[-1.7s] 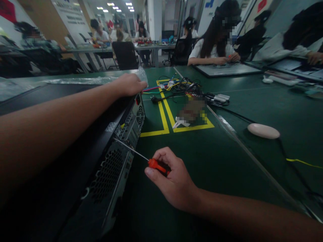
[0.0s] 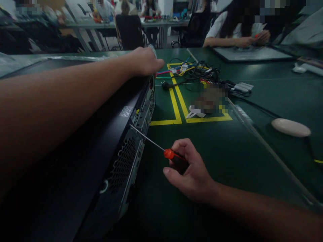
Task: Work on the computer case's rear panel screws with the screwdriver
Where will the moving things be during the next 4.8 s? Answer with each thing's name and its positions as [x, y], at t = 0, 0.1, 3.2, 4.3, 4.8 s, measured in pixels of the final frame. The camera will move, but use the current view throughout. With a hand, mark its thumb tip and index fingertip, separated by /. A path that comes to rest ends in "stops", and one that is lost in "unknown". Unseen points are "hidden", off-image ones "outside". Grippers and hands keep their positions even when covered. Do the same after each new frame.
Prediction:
right hand: [167, 166]/[170, 155] [167, 167]/[173, 157] [171, 159]/[173, 156] [170, 160]/[174, 157] [175, 155]/[171, 160]

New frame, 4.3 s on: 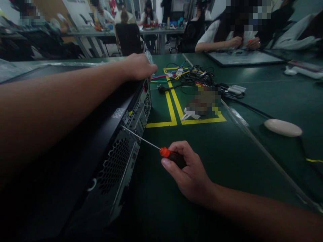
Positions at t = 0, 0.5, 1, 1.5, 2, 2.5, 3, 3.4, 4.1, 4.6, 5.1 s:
right hand: [163, 160]/[167, 157] [168, 155]/[164, 160] [164, 160]/[168, 157] [163, 160]/[167, 156] [163, 160]/[166, 156] [164, 160]/[164, 158] [160, 163]/[165, 159] [160, 162]/[166, 159] [162, 160]/[163, 157] [159, 164]/[164, 158] [160, 161]/[164, 158]

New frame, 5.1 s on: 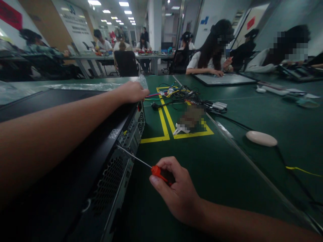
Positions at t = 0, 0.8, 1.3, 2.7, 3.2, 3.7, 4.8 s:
right hand: [152, 178]/[156, 174] [155, 172]/[152, 174] [152, 177]/[156, 174] stops

